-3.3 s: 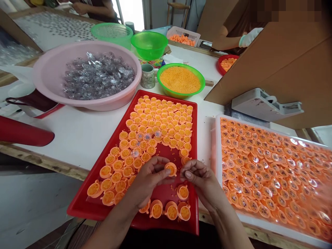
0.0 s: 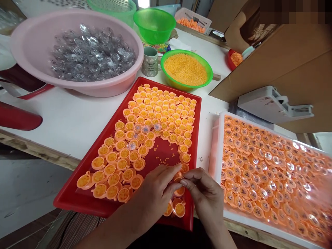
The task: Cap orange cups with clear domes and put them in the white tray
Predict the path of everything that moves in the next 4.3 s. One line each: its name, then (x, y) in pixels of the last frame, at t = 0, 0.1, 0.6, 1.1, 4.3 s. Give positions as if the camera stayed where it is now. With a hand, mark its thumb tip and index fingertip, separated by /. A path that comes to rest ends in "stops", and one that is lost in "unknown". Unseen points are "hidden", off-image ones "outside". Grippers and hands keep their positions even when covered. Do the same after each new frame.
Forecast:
clear plastic dome: (178, 176) (179, 175) (180, 175) (181, 169) hidden
left hand: (182, 181)/(184, 166) (182, 181)/(184, 165) (181, 182)/(187, 169) (179, 179)/(185, 166) (120, 146)/(125, 150)
right hand: (182, 179)/(183, 179) (182, 179)/(184, 179) (182, 178)/(184, 177) (184, 178)/(187, 167) (140, 151)/(131, 154)

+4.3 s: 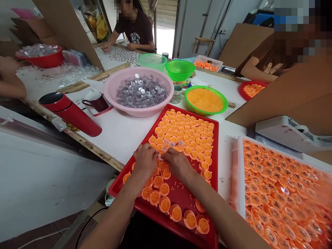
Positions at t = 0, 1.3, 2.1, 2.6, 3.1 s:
orange cup: (200, 205) (199, 187) hidden hidden (224, 210)
left hand: (156, 153)/(159, 157) (206, 202)/(206, 195) unknown
right hand: (169, 159)/(163, 161) (250, 227)/(241, 212) unknown

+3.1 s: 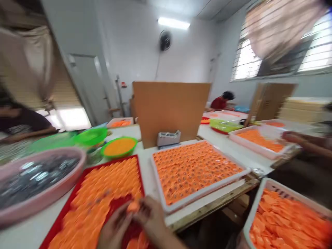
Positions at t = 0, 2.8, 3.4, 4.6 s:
orange cup: outside outside (120, 221) (122, 211)
left hand: (136, 209)/(133, 203) (126, 239)/(136, 225) (115, 222)/(118, 214) (120, 206)/(122, 202)
right hand: (130, 211)/(134, 206) (182, 164)/(182, 162) (117, 190)/(112, 191) (131, 199)/(133, 200)

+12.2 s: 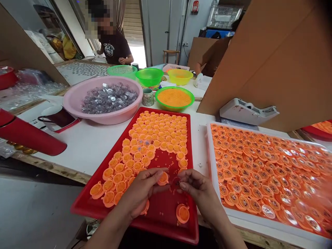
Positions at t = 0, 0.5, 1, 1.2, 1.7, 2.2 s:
orange cup: (162, 178) (162, 179) (164, 177) (165, 178) (168, 176) (176, 179)
left hand: (166, 170)/(169, 170) (164, 172)/(165, 169) (164, 171)/(165, 167) (165, 173)/(166, 171) (167, 172)/(170, 168) (175, 184)/(177, 175)

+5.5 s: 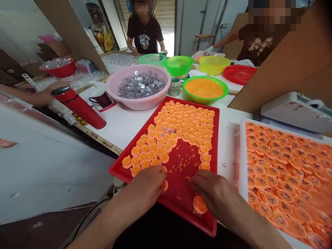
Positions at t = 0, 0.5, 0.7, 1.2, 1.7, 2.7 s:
orange cup: (164, 185) (172, 185) (178, 183) (173, 168) (167, 164) (174, 166)
clear plastic dome: hidden hidden (167, 131) (190, 165) (176, 174) (187, 166)
left hand: (160, 183)/(163, 188) (164, 188)/(173, 190) (174, 185)/(178, 186) (174, 171)/(177, 166) (169, 169)/(171, 162) (179, 171)/(181, 160)
right hand: (197, 181)/(192, 189) (171, 132)/(167, 127) (170, 132)/(169, 135) (193, 169)/(193, 172) (189, 180)/(179, 178) (193, 184)/(190, 185)

